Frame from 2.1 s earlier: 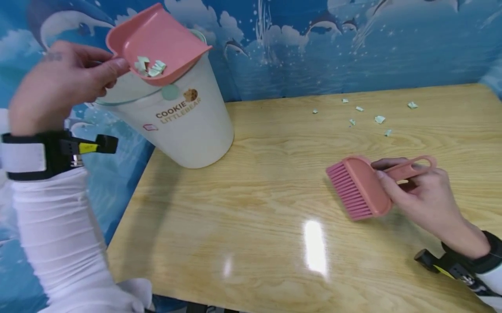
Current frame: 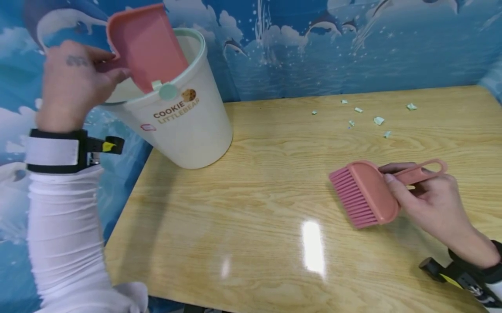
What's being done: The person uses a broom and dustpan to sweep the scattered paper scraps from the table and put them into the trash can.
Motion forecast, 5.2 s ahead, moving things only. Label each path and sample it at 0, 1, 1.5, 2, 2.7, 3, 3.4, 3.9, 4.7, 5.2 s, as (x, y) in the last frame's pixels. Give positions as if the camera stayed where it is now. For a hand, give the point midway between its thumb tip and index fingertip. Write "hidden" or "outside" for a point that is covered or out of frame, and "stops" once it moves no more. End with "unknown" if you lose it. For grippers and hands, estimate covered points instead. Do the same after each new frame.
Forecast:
pink dustpan: (146, 48) (144, 44) (134, 39) (134, 29) (167, 29) (193, 36) (215, 45) (243, 65) (282, 111) (293, 136)
left hand: (119, 61) (113, 53) (102, 47) (107, 38) (135, 34) (160, 47) (185, 62) (217, 83) (262, 121) (271, 142)
right hand: (385, 175) (390, 174) (389, 177) (388, 174) (387, 173) (387, 174) (385, 176) (388, 179) (394, 179) (389, 179)

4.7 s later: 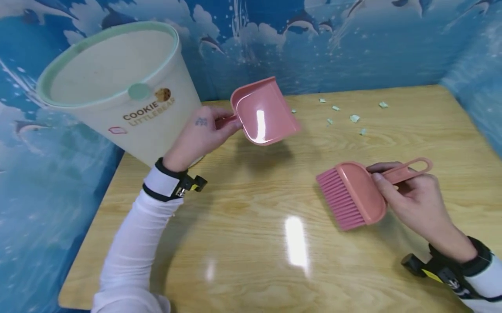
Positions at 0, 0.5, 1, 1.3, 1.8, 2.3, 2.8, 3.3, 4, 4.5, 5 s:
pink dustpan: (264, 112) (275, 136) (279, 150) stops
pink hand brush: (361, 191) (356, 192) (357, 186) (371, 166) (392, 122) (366, 128) (371, 121) (350, 135) (342, 130) (329, 138) (313, 140)
pale green paper scrap: (363, 132) (363, 132) (363, 132) (363, 132) (363, 132) (358, 133) (349, 137) (335, 144) (311, 149) (311, 149) (302, 151)
left hand: (243, 122) (252, 144) (257, 154) (258, 158) (258, 158) (258, 158) (258, 158) stops
right hand: (372, 177) (367, 177) (367, 175) (384, 157) (393, 123) (370, 129) (374, 123) (353, 123) (341, 117) (328, 128) (315, 125)

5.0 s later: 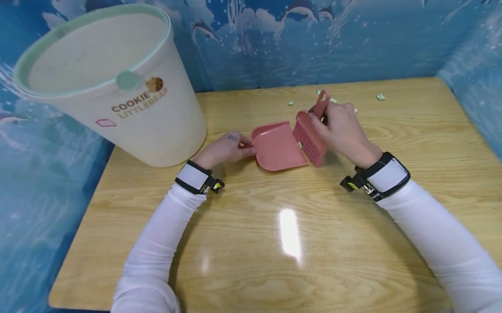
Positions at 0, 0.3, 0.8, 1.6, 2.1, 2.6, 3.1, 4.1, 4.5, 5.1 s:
pink hand brush: (312, 134) (301, 134) (297, 130) (318, 90) (297, 90) (291, 106) (296, 113) (307, 119) (301, 132) (314, 116)
pale green paper scrap: (300, 144) (279, 152) (275, 153) (275, 153) (275, 153) (275, 153) (270, 154) (274, 157) stops
pale green paper scrap: (291, 103) (291, 103) (291, 103) (291, 103) (291, 103) (289, 114) (292, 125) (296, 140) stops
right hand: (314, 118) (302, 112) (296, 119) (317, 79) (295, 90) (292, 100) (298, 107) (305, 119) (298, 123) (316, 112)

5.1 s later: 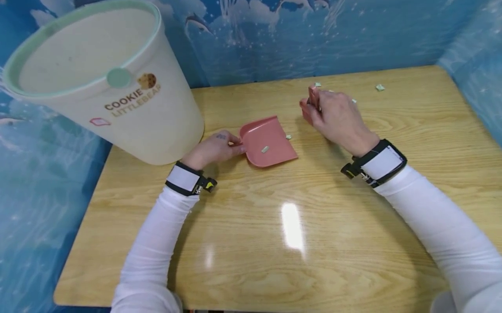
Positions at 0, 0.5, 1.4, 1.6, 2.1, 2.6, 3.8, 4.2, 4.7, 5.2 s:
pink hand brush: (310, 110) (298, 124) (283, 127) (316, 92) (324, 91) (320, 107) (323, 119) (333, 117) (332, 118) (305, 123)
pale green paper scrap: (289, 136) (289, 137) (262, 153) stops
pale green paper scrap: hidden hidden hidden hidden hidden (323, 121) (321, 131) (322, 137) (322, 137) (303, 144)
right hand: (311, 106) (296, 112) (283, 108) (316, 81) (326, 91) (325, 103) (325, 114) (339, 112) (329, 108) (305, 111)

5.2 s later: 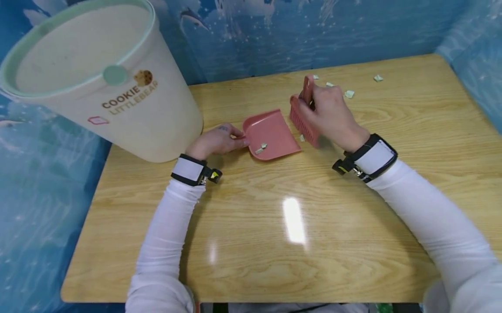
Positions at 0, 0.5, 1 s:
pink hand brush: (304, 116) (291, 118) hidden
pale green paper scrap: (302, 137) (291, 139) hidden
right hand: (303, 104) (289, 103) unknown

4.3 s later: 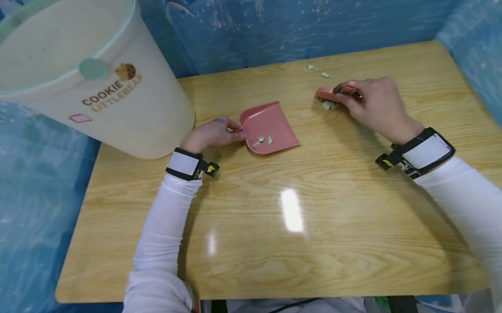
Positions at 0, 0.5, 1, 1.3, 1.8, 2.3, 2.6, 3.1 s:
pink hand brush: (333, 95) (352, 89) (341, 92) (329, 97) (308, 108) (292, 114) (287, 115) hidden
pale green paper scrap: (326, 105) (322, 110) (322, 110) (322, 110) (296, 119) (278, 124) (276, 125) hidden
pale green paper scrap: (332, 105) (329, 112) (329, 112) (328, 112) (301, 123) (284, 129) (282, 128) hidden
right hand: (339, 91) (357, 81) (344, 92) (330, 96) (308, 100) (291, 101) (284, 102) unknown

